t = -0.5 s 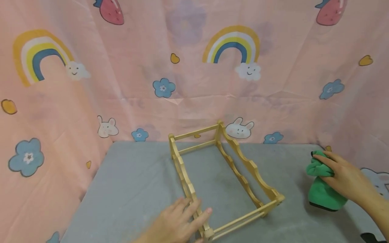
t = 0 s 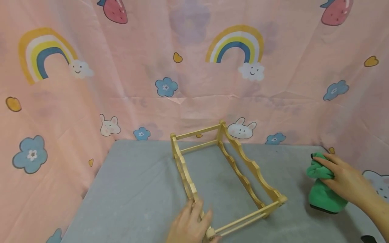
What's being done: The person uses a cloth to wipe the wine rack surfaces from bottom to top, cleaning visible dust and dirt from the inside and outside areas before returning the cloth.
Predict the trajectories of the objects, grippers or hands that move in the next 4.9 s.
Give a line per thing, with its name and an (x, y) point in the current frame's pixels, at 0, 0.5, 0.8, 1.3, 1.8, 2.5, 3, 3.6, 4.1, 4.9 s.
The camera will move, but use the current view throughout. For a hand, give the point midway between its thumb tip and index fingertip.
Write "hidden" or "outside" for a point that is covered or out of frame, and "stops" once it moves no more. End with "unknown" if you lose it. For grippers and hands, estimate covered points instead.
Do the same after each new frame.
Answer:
wooden wine rack: (221, 178) (222, 178) (224, 177) (226, 174) stops
green cloth: (325, 184) (323, 183) (322, 183) (320, 184) (319, 193) (292, 218) (282, 225) (268, 223) (242, 218) (222, 223)
left hand: (221, 222) (210, 222) (206, 219) (208, 211) (209, 205) stops
right hand: (321, 167) (319, 165) (318, 165) (316, 165) (312, 168) (289, 212) (279, 224) (263, 224) (223, 225) (204, 237)

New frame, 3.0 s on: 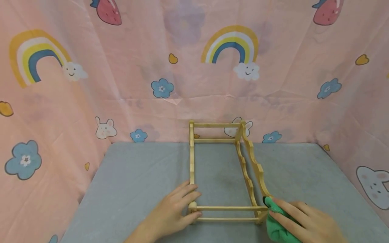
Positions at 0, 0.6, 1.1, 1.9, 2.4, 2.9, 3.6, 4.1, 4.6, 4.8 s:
green cloth: (280, 223) (267, 221) (241, 217) (220, 223) (243, 225) (268, 228) (275, 223) (231, 221) (242, 220) (262, 220)
right hand: (277, 221) (262, 223) (222, 224) (204, 238) (227, 235) (254, 239) (261, 232) (213, 224) (227, 224) (249, 228)

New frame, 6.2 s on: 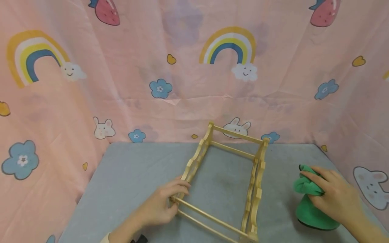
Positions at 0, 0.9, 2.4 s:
wooden wine rack: (224, 184) (213, 178) (216, 179)
left hand: (189, 199) (173, 174) (211, 225)
right hand: (310, 181) (317, 179) (316, 179)

